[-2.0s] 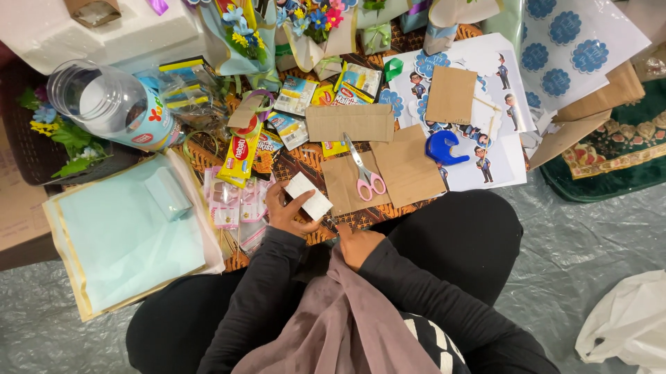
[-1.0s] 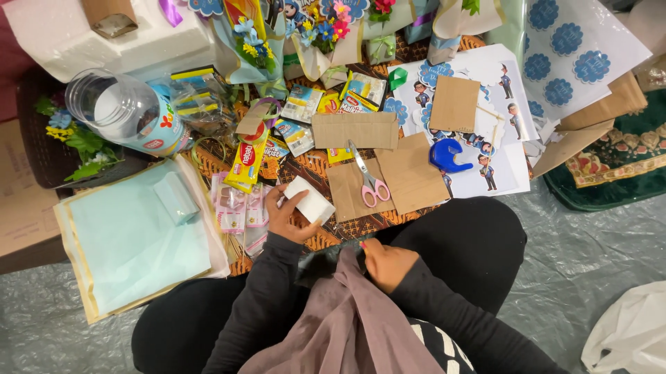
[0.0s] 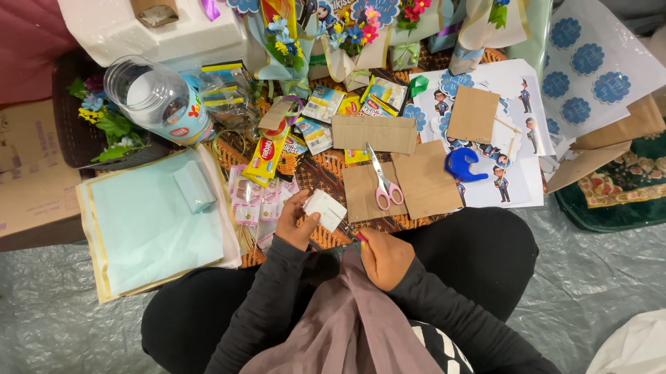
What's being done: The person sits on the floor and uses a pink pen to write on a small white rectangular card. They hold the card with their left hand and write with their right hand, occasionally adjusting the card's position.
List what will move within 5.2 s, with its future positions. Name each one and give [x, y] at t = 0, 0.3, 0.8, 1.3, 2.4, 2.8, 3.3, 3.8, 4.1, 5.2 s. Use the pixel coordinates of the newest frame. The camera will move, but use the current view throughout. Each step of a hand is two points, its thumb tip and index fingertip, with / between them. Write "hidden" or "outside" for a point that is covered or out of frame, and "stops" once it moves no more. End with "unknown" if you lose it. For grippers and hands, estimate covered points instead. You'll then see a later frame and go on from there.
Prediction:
small white foam block: [325, 210] [326, 211] [323, 211] [317, 199] [318, 198] [319, 198] [320, 199] [328, 207] stops
pink-handled craft knife: [357, 235] [355, 234] [351, 234] [342, 228] [340, 225] [342, 226] [393, 240] [349, 206] [349, 218] [339, 214]
left hand: [322, 215]/[308, 191] [322, 216]/[306, 192] [325, 220]/[301, 193] [332, 213]/[320, 194] [329, 213]/[302, 182] [323, 210]/[296, 178] [321, 209]/[310, 190] [341, 231]/[317, 195] [322, 212]/[305, 193] [344, 224]/[310, 194]
right hand: [363, 241]/[357, 228] [361, 244]/[355, 230] [359, 242]/[354, 226] [354, 241]/[353, 223] [352, 236]/[350, 224] [353, 239]/[354, 226] [389, 244]/[386, 232] [337, 215]/[340, 200] [360, 225]/[352, 213] [351, 227]/[344, 211]

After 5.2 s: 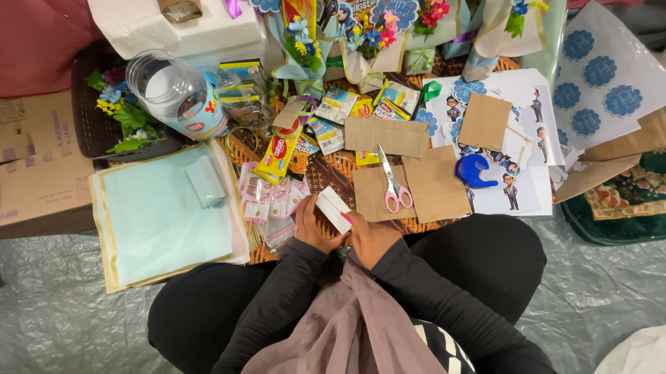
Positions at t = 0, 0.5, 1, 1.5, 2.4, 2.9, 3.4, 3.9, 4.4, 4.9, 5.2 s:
pink-handled craft knife: [344, 216] [341, 212] [337, 212] [339, 213] [339, 212] [341, 214] [344, 217] [352, 227] [355, 234] [358, 235] [361, 237]
left hand: [349, 226]/[316, 195] [349, 231]/[319, 196] [349, 233]/[319, 196] [347, 230]/[318, 195] [350, 232]/[318, 194] [349, 232]/[318, 195] [350, 231]/[318, 194] [347, 228]/[331, 196] stops
right hand: [356, 230]/[350, 213] [350, 230]/[346, 213] [347, 227]/[342, 209] [349, 228]/[346, 211] [347, 226]/[346, 212] [348, 226]/[347, 214] [348, 227]/[354, 218] [345, 226]/[340, 219] [349, 230]/[343, 225] [353, 233]/[347, 227] [356, 235]/[350, 230]

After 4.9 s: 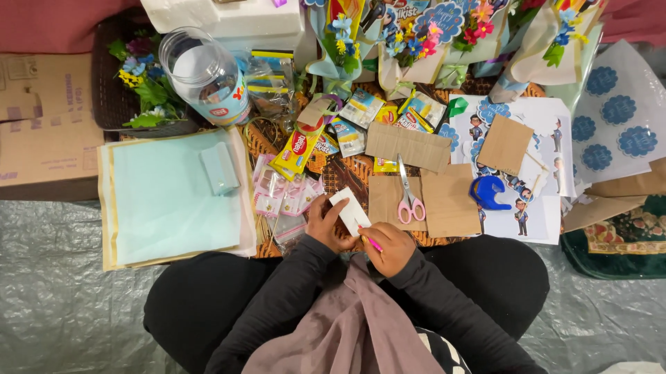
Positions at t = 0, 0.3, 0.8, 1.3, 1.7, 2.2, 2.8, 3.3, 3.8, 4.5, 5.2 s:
small white foam block: [350, 211] [351, 209] [350, 209] [351, 209] [351, 209] [346, 210] [344, 210] [342, 209] [331, 201] [311, 198] [313, 198]
pink-handled craft knife: [371, 241] [375, 244] [377, 246] [382, 256] [388, 263] [387, 238] [361, 220] [357, 219] [393, 211] [354, 213] [334, 216]
left hand: [359, 234]/[347, 199] [359, 234]/[347, 198] [360, 232]/[347, 197] [361, 234]/[347, 196] [360, 233]/[347, 195] [353, 233]/[337, 193] [353, 231]/[332, 190] [350, 228]/[332, 189] [332, 233]/[315, 182] [310, 194]/[289, 177] [308, 184]/[308, 180]
right hand: [366, 239]/[361, 232] [369, 241]/[365, 235] [371, 243]/[366, 236] [377, 254]/[371, 246] [383, 260]/[377, 250] [394, 255]/[387, 231] [370, 242]/[364, 219] [363, 240]/[359, 219] [402, 227]/[396, 204] [365, 228]/[357, 221] [361, 205]/[372, 174]

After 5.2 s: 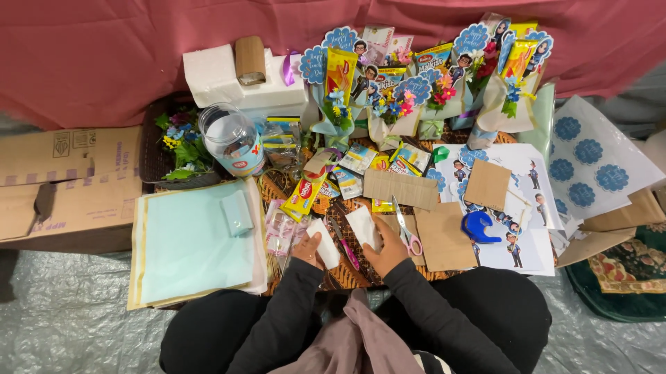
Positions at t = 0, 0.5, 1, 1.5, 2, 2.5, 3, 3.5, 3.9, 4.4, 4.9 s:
small white foam block: [324, 244] [355, 224] [402, 217] [375, 229] [334, 233] [292, 157] [290, 134] [254, 99] [189, 37] [224, 40] [214, 39]
thin white foam slice: [364, 229] [368, 221] [418, 214] [392, 228] [338, 233] [273, 150] [259, 116] [217, 72] [160, 17] hidden hidden
large white foam block: [210, 72] [210, 72] [210, 72] [210, 72] [210, 72] [210, 72] [217, 62] [132, 60] [97, 140] [97, 134] [131, 130]
left hand: [318, 231]/[318, 228] [355, 218]/[353, 211] [351, 232]/[359, 216] [344, 235]/[341, 215] [326, 235]/[316, 217] [229, 149]/[216, 135] [190, 55]/[184, 72] [112, 79]/[111, 82] [90, 169]/[90, 164] [85, 166]/[87, 159] [126, 165]/[107, 146]
right hand: [365, 244]/[374, 216] [364, 237]/[374, 208] [408, 229]/[422, 203] [384, 244]/[393, 216] [349, 253]/[345, 221] [297, 175]/[300, 138] [286, 149]/[290, 110] [251, 110]/[256, 71] [178, 52]/[175, 15] [199, 57]/[211, 26] [193, 57]/[199, 29]

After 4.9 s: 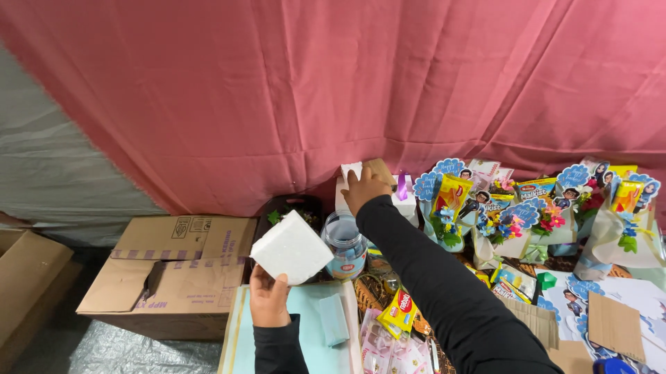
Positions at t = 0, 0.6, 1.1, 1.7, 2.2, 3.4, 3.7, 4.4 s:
small white foam block: [352, 172] [369, 194] stops
pink-handled craft knife: outside outside outside outside [462, 370] outside outside outside
large white foam block: [291, 249] [459, 341] [487, 368] [447, 370] [434, 370] outside outside outside
left hand: [281, 282]/[265, 260] [449, 370]/[434, 317] outside/[443, 343] outside/[421, 347] outside/[404, 347] outside/[435, 347] outside/[462, 357] outside/[463, 361]
right hand: [345, 191]/[354, 170] outside/[478, 321] outside/[535, 348] outside outside outside outside outside

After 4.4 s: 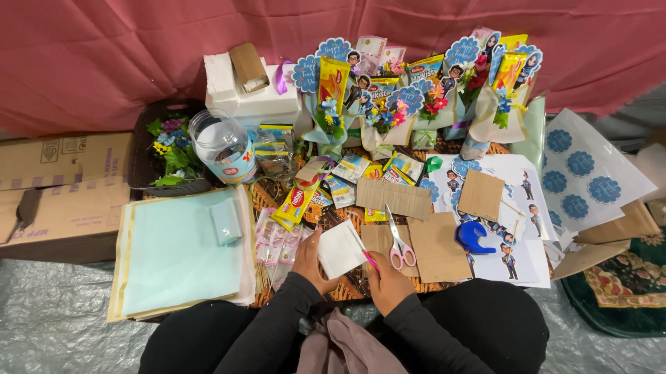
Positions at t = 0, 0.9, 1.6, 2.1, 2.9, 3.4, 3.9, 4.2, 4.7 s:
pink-handled craft knife: [368, 257] [357, 256] [360, 278] [384, 250] [386, 254] [358, 266] [379, 256] [369, 265] [364, 269]
large white foam block: [341, 249] [334, 249] [317, 246] [327, 245] [340, 256] stops
left hand: [338, 275]/[319, 230] [334, 276]/[312, 228] [318, 270]/[286, 230] [327, 273]/[310, 225] [339, 285]/[320, 236] [342, 287]/[316, 232] [310, 246]/[295, 225] [334, 273]/[320, 246] [344, 285]/[317, 238]
right hand: [371, 271]/[371, 253] [362, 270]/[361, 253] [360, 282]/[352, 285] [384, 262]/[376, 252] [387, 265]/[387, 251] [364, 275]/[363, 253] [381, 265]/[380, 253] [368, 278]/[364, 268] [370, 275]/[368, 256]

